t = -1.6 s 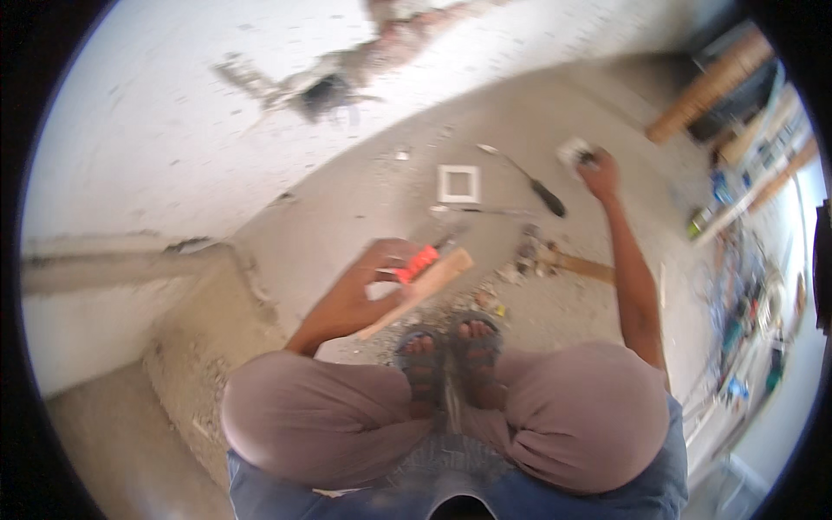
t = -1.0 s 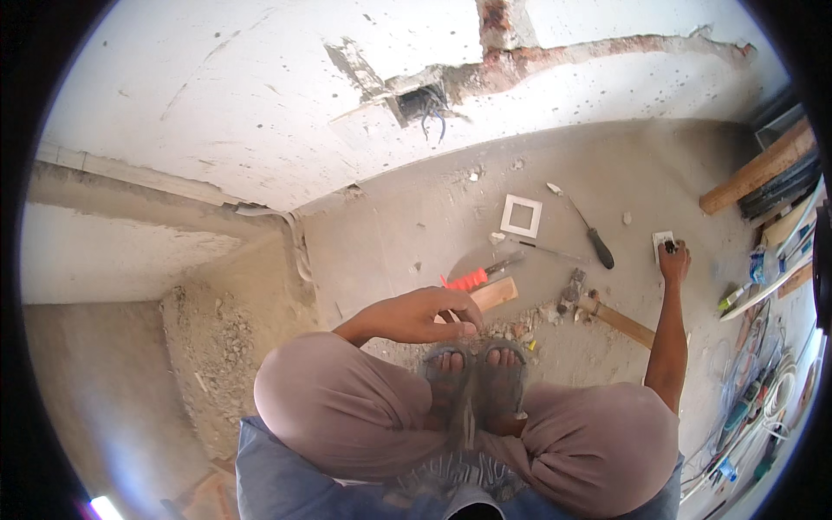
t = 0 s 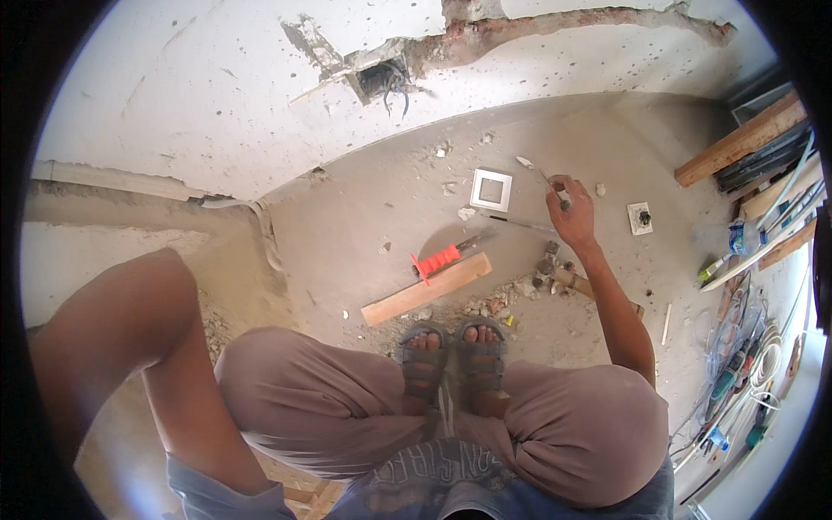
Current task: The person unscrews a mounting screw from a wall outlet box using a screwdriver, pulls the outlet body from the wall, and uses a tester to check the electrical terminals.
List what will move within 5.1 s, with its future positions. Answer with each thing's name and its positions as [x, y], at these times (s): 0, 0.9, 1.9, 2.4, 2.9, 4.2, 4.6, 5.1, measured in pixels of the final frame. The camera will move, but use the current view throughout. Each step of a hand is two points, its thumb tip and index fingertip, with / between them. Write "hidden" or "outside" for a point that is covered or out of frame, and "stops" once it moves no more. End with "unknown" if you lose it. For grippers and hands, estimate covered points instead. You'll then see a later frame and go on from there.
right hand: [549, 191]/[552, 181] [553, 209]/[555, 199] [548, 219]/[548, 203] [543, 211]/[544, 197] [521, 187]/[524, 174] [513, 183]/[514, 184] [514, 190]/[516, 189] [517, 200]/[518, 201]

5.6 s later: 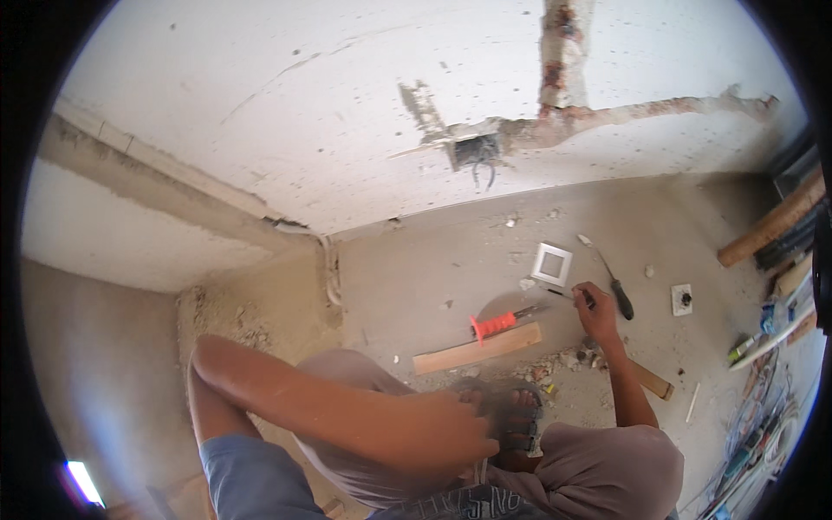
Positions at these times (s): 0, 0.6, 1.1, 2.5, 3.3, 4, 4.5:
left hand: [463, 468]/[474, 447] [447, 478]/[458, 464] [458, 479]/[461, 461] [466, 478]/[486, 454] [463, 482]/[470, 467] [453, 488]/[474, 463] [452, 490]/[469, 465]
right hand: [578, 293]/[577, 292] [580, 288]/[581, 286] [584, 289]/[584, 288] [585, 287]/[586, 285] [596, 282]/[598, 281] [607, 283]/[607, 281] [607, 280]/[605, 280]

